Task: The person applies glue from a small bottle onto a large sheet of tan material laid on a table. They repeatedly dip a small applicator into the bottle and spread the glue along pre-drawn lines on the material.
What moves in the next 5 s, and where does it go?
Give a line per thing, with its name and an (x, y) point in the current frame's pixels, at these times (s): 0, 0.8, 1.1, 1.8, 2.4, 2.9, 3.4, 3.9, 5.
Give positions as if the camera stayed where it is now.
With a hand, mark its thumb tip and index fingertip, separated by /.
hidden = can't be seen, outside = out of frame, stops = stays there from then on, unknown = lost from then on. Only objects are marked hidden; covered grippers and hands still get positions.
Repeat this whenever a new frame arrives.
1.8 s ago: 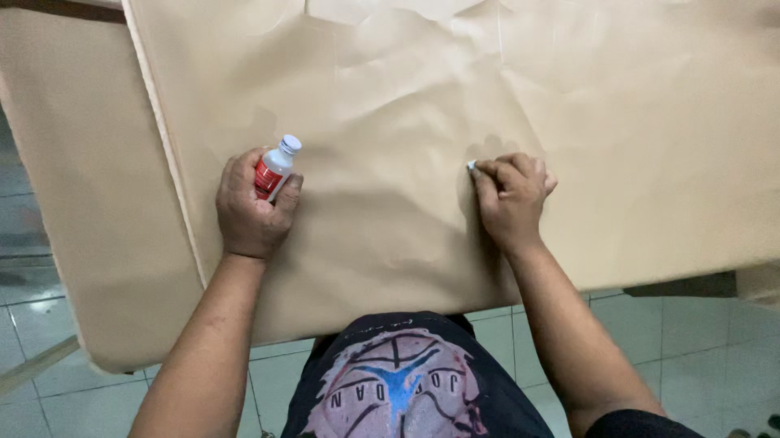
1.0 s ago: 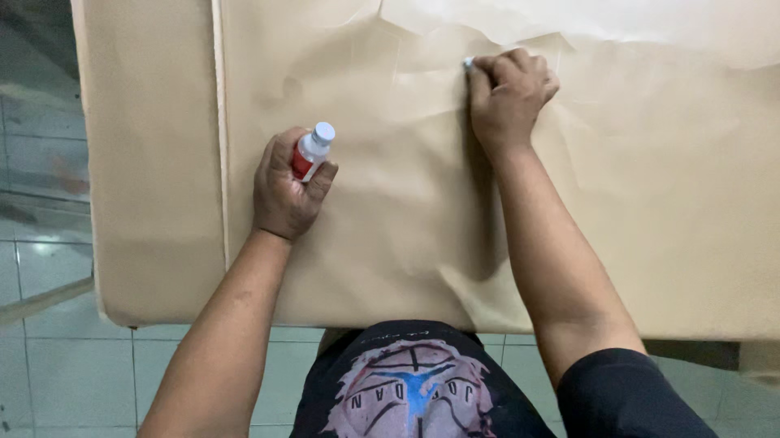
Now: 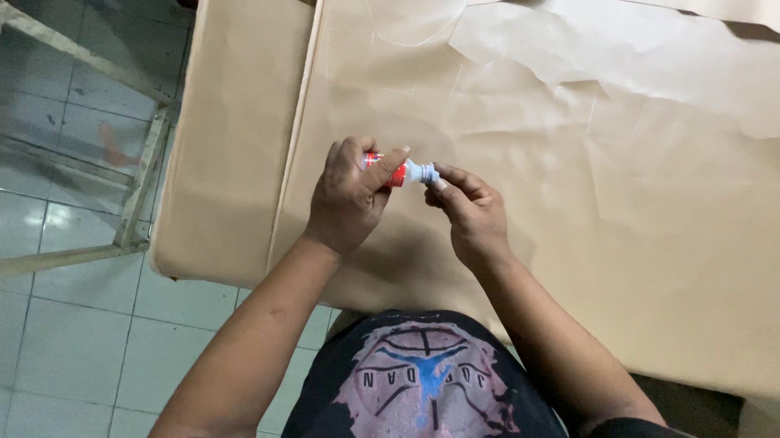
small white bottle with red label: (394, 170) (325, 158) (325, 164) (327, 165) (327, 162) (320, 157) stops
small pale blue applicator wad: (435, 178) (466, 79) (445, 118) (433, 49) (432, 92) (400, 100) (383, 43) (381, 85) (342, 129)
left hand: (386, 179)/(405, 147) (342, 172)/(321, 137) (343, 172)/(317, 141) (347, 174)/(323, 141) (344, 171)/(319, 138) (340, 166)/(313, 132) stops
right hand: (441, 183)/(435, 169) (472, 87)/(475, 81) (447, 117)/(452, 116) (433, 55)/(436, 51) (437, 97)/(443, 93) (400, 110)/(401, 105) (386, 55)/(388, 54) (388, 83)/(392, 78) (354, 131)/(348, 126)

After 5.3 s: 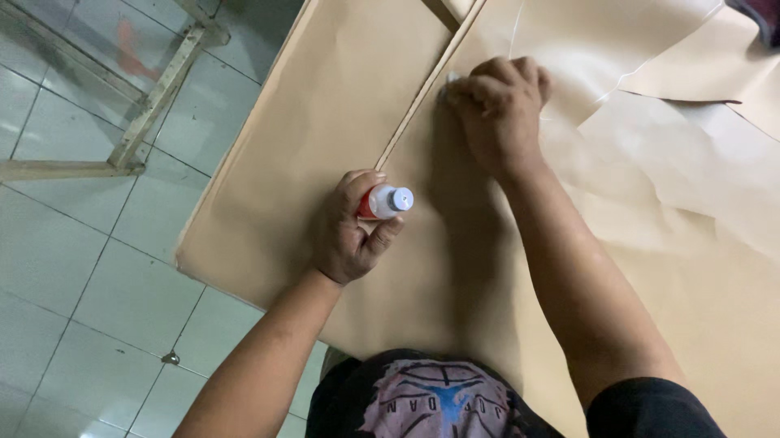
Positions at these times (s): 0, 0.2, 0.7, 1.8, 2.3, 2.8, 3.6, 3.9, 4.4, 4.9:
small white bottle with red label: (380, 202) (380, 198) (381, 185) (375, 181) (420, 204) (472, 197) (438, 157) stops
small pale blue applicator wad: (451, 80) (407, 208) (454, 245) (509, 204) (489, 220) (494, 202) (603, 73) (633, 37) (639, 34) (520, 123)
left hand: (403, 217)/(380, 174) (401, 214)/(380, 171) (401, 206)/(379, 161) (398, 193)/(378, 149) (423, 223)/(424, 182) (448, 206)/(492, 183) (454, 171)/(446, 131) stops
right hand: (453, 95)/(455, 92) (417, 225)/(415, 214) (457, 262)/(457, 257) (495, 216)/(498, 213) (494, 232)/(498, 220) (496, 219)/(494, 202) (596, 81)/(599, 82) (627, 46)/(630, 42) (631, 51)/(628, 50) (522, 131)/(521, 128)

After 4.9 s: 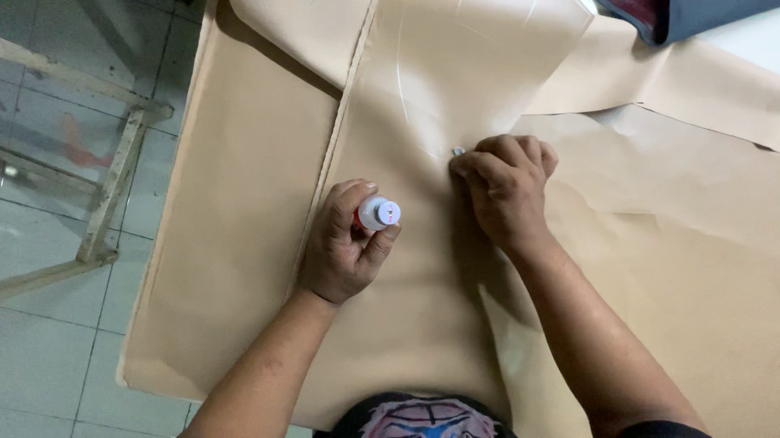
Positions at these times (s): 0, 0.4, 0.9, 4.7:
small pale blue applicator wad: (458, 153) (421, 159) (393, 19) hidden
right hand: (463, 161)/(461, 159) (427, 164)/(424, 159) (401, 46)/(399, 47) outside

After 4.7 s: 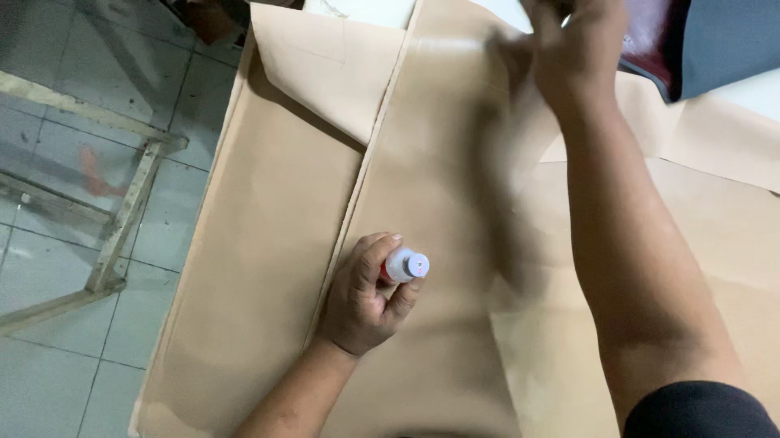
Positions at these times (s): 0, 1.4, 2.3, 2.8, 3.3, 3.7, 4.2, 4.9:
small pale blue applicator wad: hidden (541, 51) (595, 54) (586, 75) (577, 95) (570, 112) (496, 196) (475, 184)
right hand: (519, 36)/(518, 31) (553, 58)/(555, 53) (608, 58)/(608, 51) (584, 36)/(598, 30) unknown

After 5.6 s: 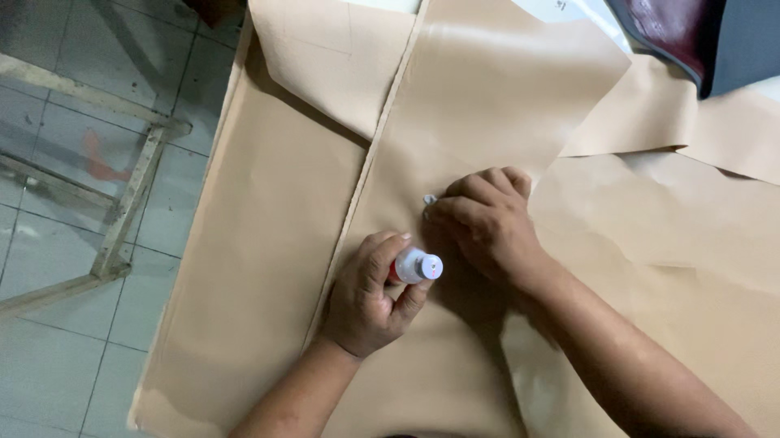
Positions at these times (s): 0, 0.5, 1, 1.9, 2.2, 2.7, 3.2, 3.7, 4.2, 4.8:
small white bottle with red label: (409, 266) (409, 265) (407, 264) (397, 259) (394, 245) (428, 242) outside outside outside (548, 356)
small pale blue applicator wad: (429, 202) (423, 36) (477, 118) (517, 29) (504, 372) outside outside outside outside (725, 346)
left hand: (430, 277)/(404, 235) (428, 275)/(405, 234) (430, 272)/(405, 234) (417, 269)/(395, 230) (415, 257)/(395, 222) (434, 257)/(438, 225) outside outside outside (557, 363)/(556, 340)
right hand: (453, 211)/(445, 200) (442, 40)/(431, 40) (507, 111)/(507, 112) (520, 83)/(529, 81) (512, 380)/(512, 370) outside outside outside outside (716, 361)/(723, 361)

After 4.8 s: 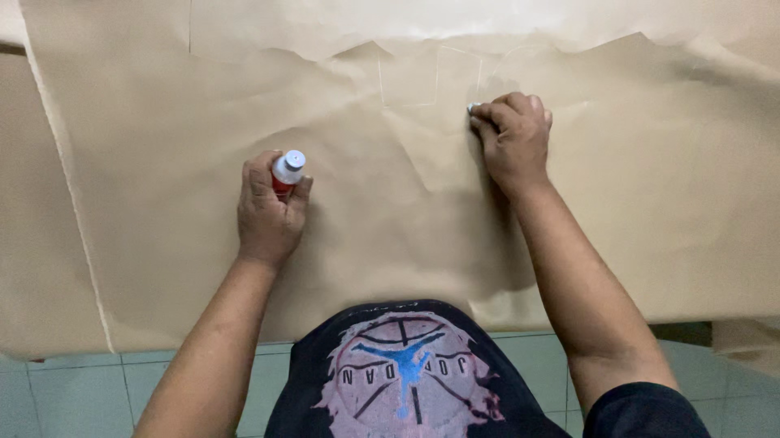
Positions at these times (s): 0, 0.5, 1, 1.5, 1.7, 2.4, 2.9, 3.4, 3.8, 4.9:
small pale blue applicator wad: (472, 109) (474, 109) (485, 47) (466, 50) (453, 47) (432, 112) (402, 112) (377, 120) (375, 108) (329, 91)
right hand: (474, 127)/(476, 124) (475, 126)/(478, 124) (483, 63)/(487, 60) (469, 54)/(469, 52) (459, 52)/(460, 50) (437, 107)/(439, 105) (408, 119)/(409, 118) (388, 115)/(390, 115) (380, 104)/(383, 102) (335, 97)/(335, 95)

